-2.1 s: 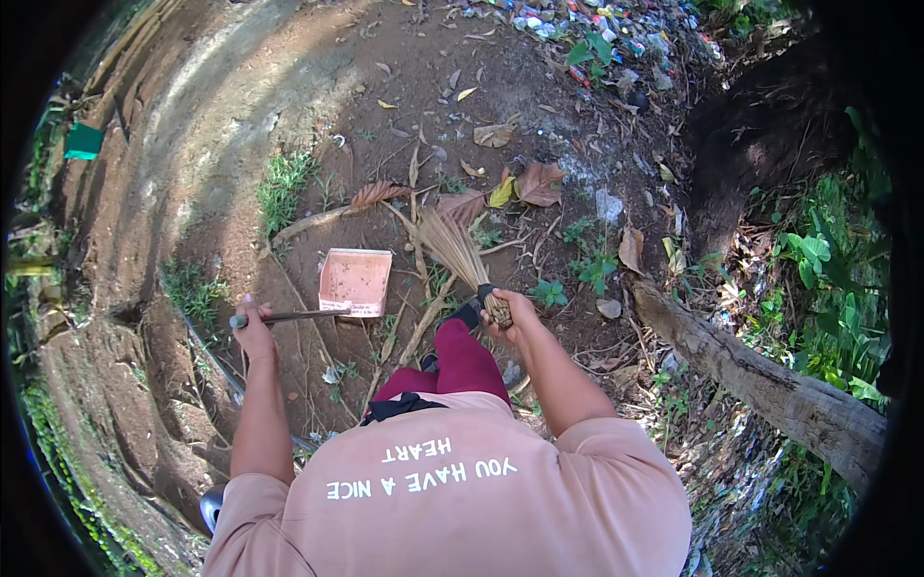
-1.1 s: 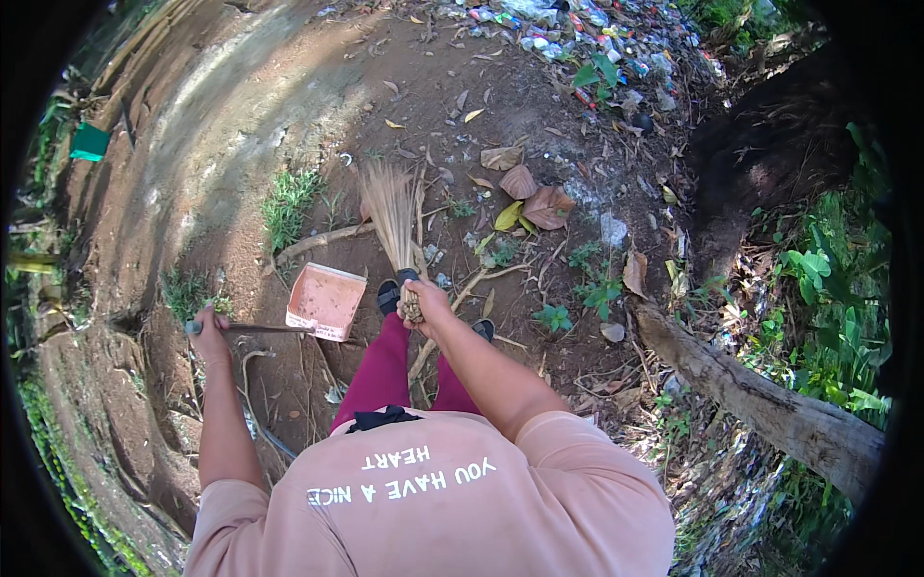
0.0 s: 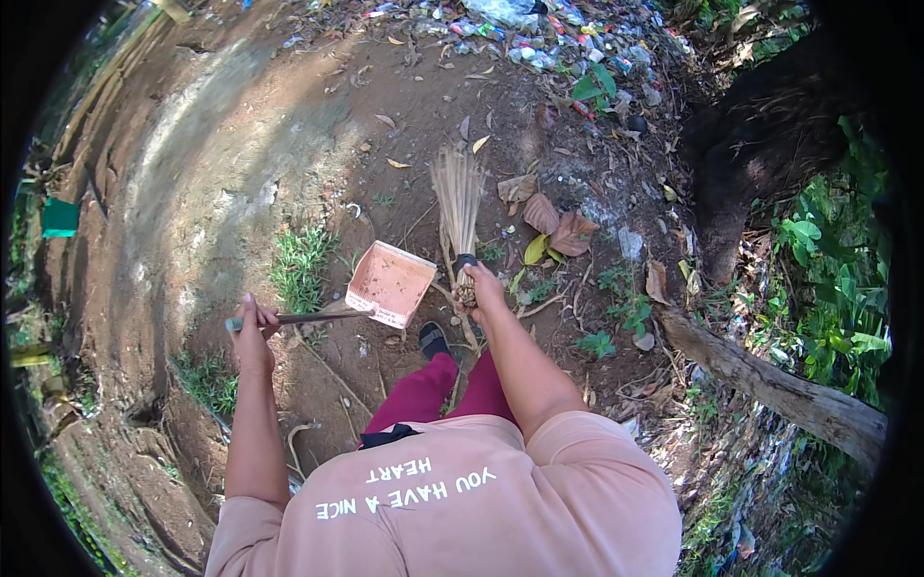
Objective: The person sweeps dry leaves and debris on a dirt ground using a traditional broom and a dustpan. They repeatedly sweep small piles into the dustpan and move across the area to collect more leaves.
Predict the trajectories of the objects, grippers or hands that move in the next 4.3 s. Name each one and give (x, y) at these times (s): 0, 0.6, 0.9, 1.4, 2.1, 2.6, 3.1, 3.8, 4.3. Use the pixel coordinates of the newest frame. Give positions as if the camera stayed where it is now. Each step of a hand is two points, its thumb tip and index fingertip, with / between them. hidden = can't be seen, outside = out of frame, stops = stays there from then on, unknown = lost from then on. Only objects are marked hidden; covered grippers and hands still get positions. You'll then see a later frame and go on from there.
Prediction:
stick broom: (461, 221) (415, 205) (505, 148) (488, 123) (439, 97) (453, 75) (485, 71) (487, 46) (529, 54)
pink long-handled dustpan: (390, 284) (351, 217) (364, 181) (382, 145) (367, 113) (356, 95) (357, 77) (407, 38) (472, 11)
left hand: (246, 295)/(258, 319) (230, 243)/(242, 262) (265, 194)/(276, 211) (298, 140)/(302, 157) (303, 104)/(305, 122) (304, 79)/(303, 94) (307, 53)/(304, 68) (359, 18)/(354, 30) outside
right hand: (468, 267)/(464, 271) (441, 224)/(435, 233) (502, 174)/(498, 181) (490, 145)/(488, 152) (442, 129)/(443, 134) (452, 103)/(451, 110) (484, 92)/(482, 98) (495, 69)/(490, 77) (514, 85)/(516, 94)

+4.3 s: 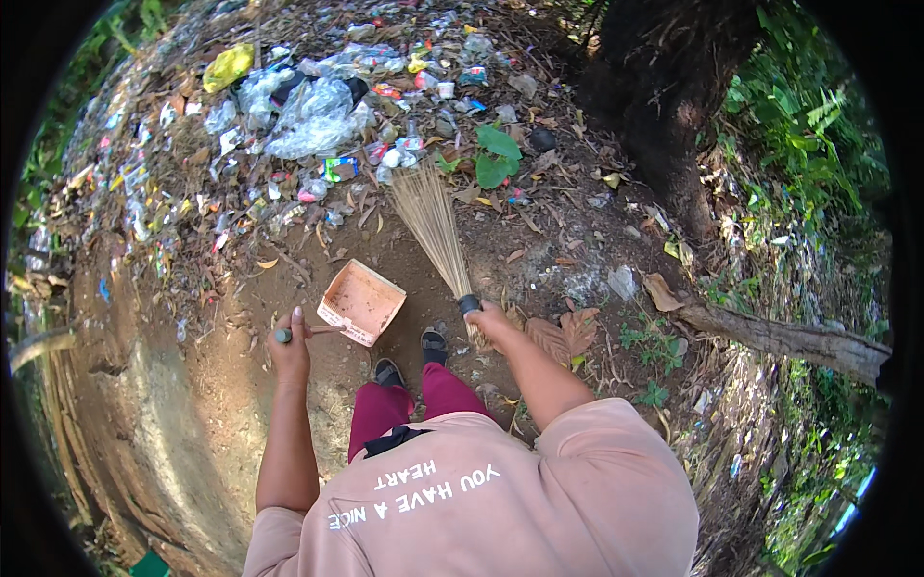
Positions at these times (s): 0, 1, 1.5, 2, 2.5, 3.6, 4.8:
stick broom: (440, 245) (481, 302) (477, 334) (558, 451) (586, 344) (575, 327) (640, 308)
pink long-handled dustpan: (361, 301) (452, 282) (460, 287) (499, 289) (567, 286) (576, 278) (606, 241)
broad reddish-brown leaf: (580, 329) (580, 329) (580, 329) (580, 329) (599, 251) (583, 189) (583, 189)
ribbed oval brown leaf: (546, 339) (534, 230) (508, 192) stops
crumpled tan leaf: (505, 320) (494, 301) (493, 254) (491, 210) (491, 210) (491, 210) hidden
yellow-green leaf: (561, 365) (561, 365) (561, 365) (561, 365) (570, 255) (551, 192) (551, 192)
left hand: (298, 311)/(305, 332) (433, 252)/(414, 261) (444, 255)/(423, 264) (475, 203)/(460, 220) (554, 235)/(536, 245) (563, 217)/(548, 228) (573, 162)/(563, 174)
right hand: (467, 315)/(470, 312) (461, 370)/(444, 375) (455, 351)/(440, 353) (531, 456)/(521, 452) (559, 415)/(554, 407) (549, 355)/(538, 358) (614, 311)/(608, 315)

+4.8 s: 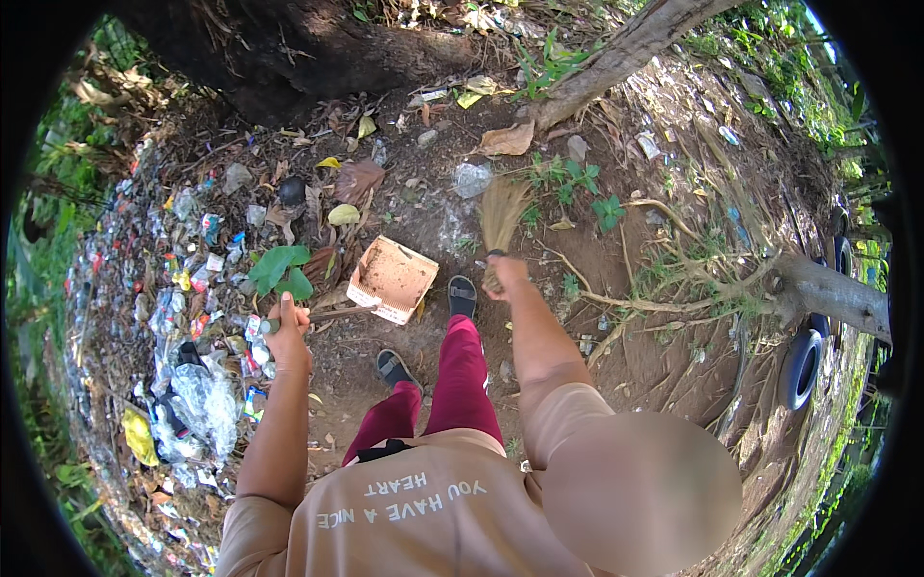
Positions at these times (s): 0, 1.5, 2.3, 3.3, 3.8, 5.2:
stick broom: (500, 225) (449, 123) (395, 187) (374, 359) (511, 325) (683, 220)
pink long-handled dustpan: (391, 280) (455, 149) (430, 181) (265, 423) (370, 321) (688, 185)
yellow-green leaf: (344, 215) (344, 215) (315, 224) (293, 274) hidden hidden
curled orange-tan leaf: (507, 140) (366, 135) (357, 141) (357, 141) (357, 141) hidden
left hand: (284, 295)/(295, 315) (385, 171)/(391, 198) (333, 220)/(346, 243) (196, 435)/(212, 450) (253, 312)/(264, 333) (643, 91)/(633, 107)
right hand: (486, 263)/(487, 269) (477, 150)/(477, 151) (471, 222)/(467, 205) (422, 387)/(424, 395) (514, 398)/(509, 406) (690, 241)/(683, 246)

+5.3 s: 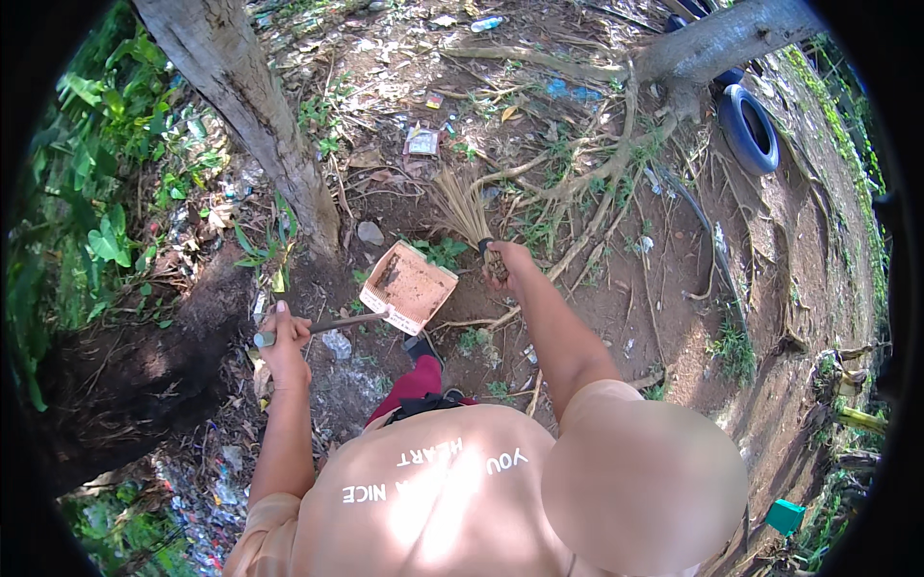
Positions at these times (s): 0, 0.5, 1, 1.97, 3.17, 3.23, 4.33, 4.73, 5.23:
stick broom: (469, 219) (403, 181) (385, 150) (491, 134) (523, 159) (526, 158) (481, 88) (493, 98) (596, 113)
pink long-handled dustpan: (409, 287) (402, 222) (408, 153) (435, 137) (443, 148) (443, 147) (442, 94) (448, 88) (499, 55)
red and white plastic wrapper: (422, 143) (422, 143) (422, 143) (422, 143) (422, 143) (422, 143) (444, 85) stops
left hand: (279, 306)/(289, 333) (278, 241)/(289, 267) (289, 191)/(305, 210) (375, 138)/(385, 158) (375, 121)/(378, 141) (371, 122)/(375, 141) (392, 68)/(392, 83) (399, 60)/(398, 73) (422, 14)/(422, 26)
right hand: (487, 249)/(487, 258) (438, 180)/(433, 192) (416, 149)/(414, 159) (526, 130)/(527, 141) (538, 187)/(534, 196) (545, 195)/(540, 206) (502, 132)/(503, 131) (497, 120)/(494, 127) (589, 130)/(586, 138)

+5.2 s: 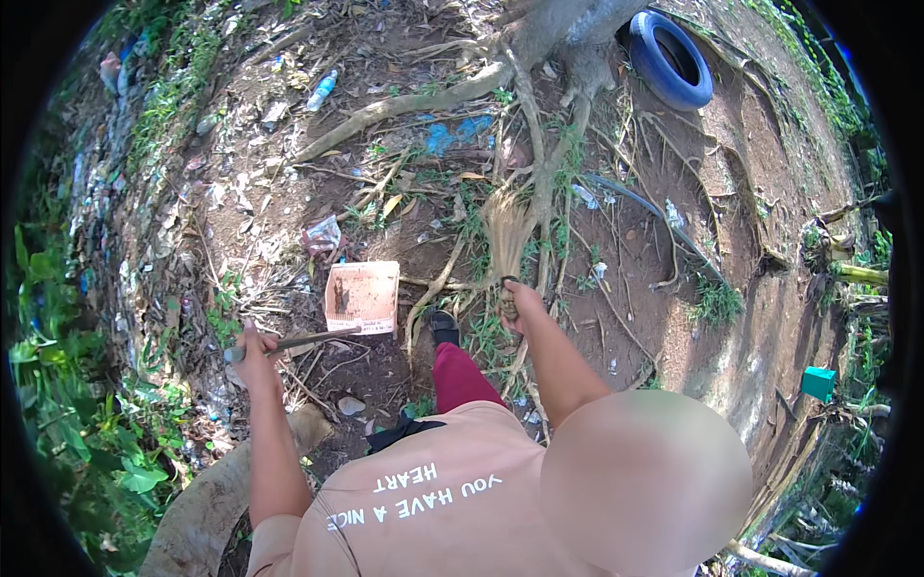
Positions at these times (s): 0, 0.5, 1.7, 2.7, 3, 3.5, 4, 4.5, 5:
stick broom: (505, 245) (515, 178) (492, 208) (453, 216) (377, 247) (390, 222) (357, 266) (331, 247) (427, 185)
pink long-handled dustpan: (362, 299) (389, 241) (369, 237) (277, 242) (272, 241) (262, 242) (259, 249) (259, 253) (265, 233)
left hand: (248, 324)/(263, 343) (308, 243)/(318, 262) (256, 265)/(272, 282) (221, 239)/(229, 257) (222, 237)/(231, 257) (217, 237)/(228, 257) (225, 242)/(231, 261) (221, 249)/(230, 267) (175, 253)/(187, 268)
right hand: (505, 285)/(504, 289) (543, 230)/(542, 226) (495, 243)/(496, 241) (469, 254)/(469, 261) (435, 276)/(436, 266) (427, 249)/(433, 243) (396, 298)/(399, 306) (358, 268)/(360, 281) (484, 246)/(481, 251)

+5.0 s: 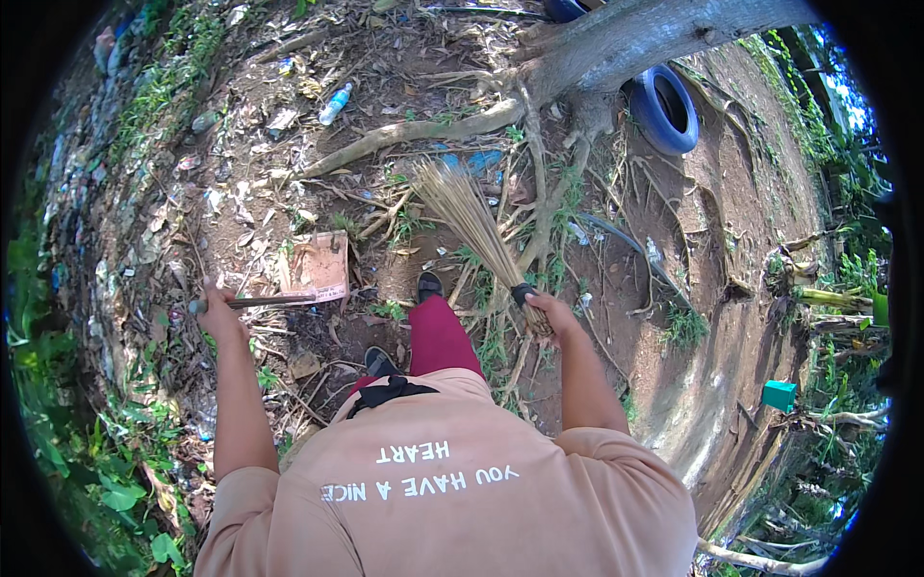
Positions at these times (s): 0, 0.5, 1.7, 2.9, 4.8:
stick broom: (479, 235) (493, 181) (454, 139) (353, 179) (464, 86)
pink long-handled dustpan: (315, 267) (358, 176) (358, 152) (249, 231) (356, 71)
left hand: (208, 281)/(222, 299) (245, 186)/(260, 204) (296, 148)/(304, 165) (182, 278)/(199, 289) (267, 81)/(280, 93)
right hand: (531, 296)/(524, 298) (500, 214)/(498, 222) (467, 171)/(467, 177) (369, 199)/(371, 209) (472, 110)/(472, 116)

